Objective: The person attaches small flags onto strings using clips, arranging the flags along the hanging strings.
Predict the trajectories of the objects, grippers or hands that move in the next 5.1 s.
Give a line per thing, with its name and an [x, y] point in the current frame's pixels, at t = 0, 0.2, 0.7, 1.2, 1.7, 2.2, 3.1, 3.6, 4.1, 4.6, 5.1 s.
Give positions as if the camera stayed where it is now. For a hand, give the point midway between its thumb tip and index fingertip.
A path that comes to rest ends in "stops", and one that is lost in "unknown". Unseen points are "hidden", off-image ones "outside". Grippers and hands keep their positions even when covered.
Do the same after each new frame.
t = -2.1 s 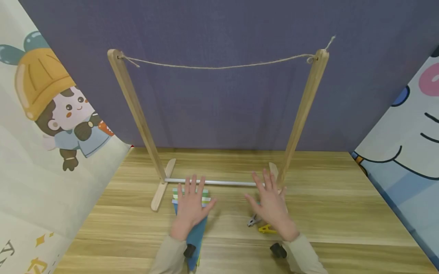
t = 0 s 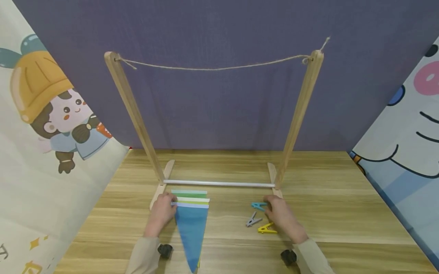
blue triangular flag: [191, 228] [192, 227] [194, 227] [195, 225] [197, 223] [198, 221] [205, 212] [209, 203] [213, 195] [217, 190] [222, 185]
light blue clothespin: [259, 205] [259, 205] [259, 205] [258, 205] [258, 203] [258, 199] [256, 191] [259, 187] [261, 181] [262, 180] [265, 175]
left hand: [176, 206] [176, 206] [177, 207] [177, 207] [182, 204] [184, 200] [186, 191] [190, 185] [193, 177] [196, 172] [201, 168]
right hand: [267, 208] [267, 209] [267, 209] [267, 209] [266, 207] [265, 205] [266, 195] [268, 191] [270, 184] [271, 182] [275, 178]

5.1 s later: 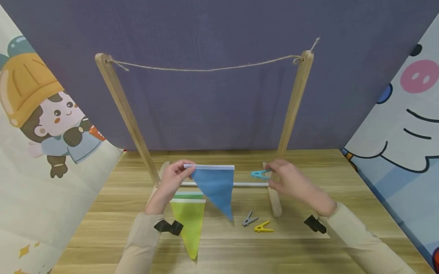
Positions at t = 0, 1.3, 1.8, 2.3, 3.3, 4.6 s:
blue triangular flag: [217, 185] [235, 168] [240, 162] [246, 152] [259, 138] [269, 110]
light blue clothespin: [260, 174] [274, 153] [278, 140] [284, 129] [296, 111] [304, 84]
left hand: [196, 168] [213, 150] [218, 143] [223, 135] [233, 117] [242, 89]
right hand: [270, 177] [286, 156] [291, 143] [298, 133] [311, 114] [323, 81]

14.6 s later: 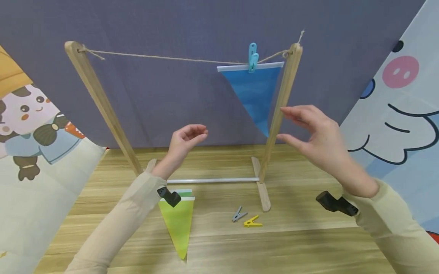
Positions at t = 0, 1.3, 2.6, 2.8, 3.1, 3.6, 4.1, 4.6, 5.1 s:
left hand: [207, 132] [192, 155] [180, 173] [181, 175] [181, 179] [181, 183] [180, 186] [179, 190] [176, 192]
right hand: [285, 125] [277, 160] [275, 182] [275, 184] [274, 190] [268, 201] [263, 210] [258, 216] [257, 220]

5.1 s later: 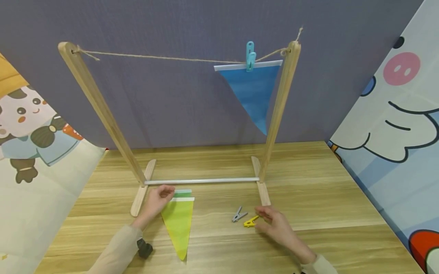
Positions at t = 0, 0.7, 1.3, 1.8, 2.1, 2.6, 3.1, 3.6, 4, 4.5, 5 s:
yellow triangular flag: [178, 221] [178, 222] [180, 221] [179, 222] [184, 219] [187, 217] [184, 217] [185, 208] [186, 206] [187, 200] [188, 194]
yellow clothespin: [251, 222] [251, 222] [252, 223] [250, 223] [250, 220] [250, 219] [248, 218] [248, 212] [248, 206] [247, 199] [248, 193]
left hand: [175, 193] [174, 199] [174, 201] [174, 203] [177, 202] [177, 202] [174, 200] [171, 196] [172, 193] [172, 188] [173, 184]
right hand: [257, 220] [256, 221] [258, 224] [257, 226] [257, 224] [256, 223] [254, 222] [255, 217] [257, 211] [256, 203] [256, 196]

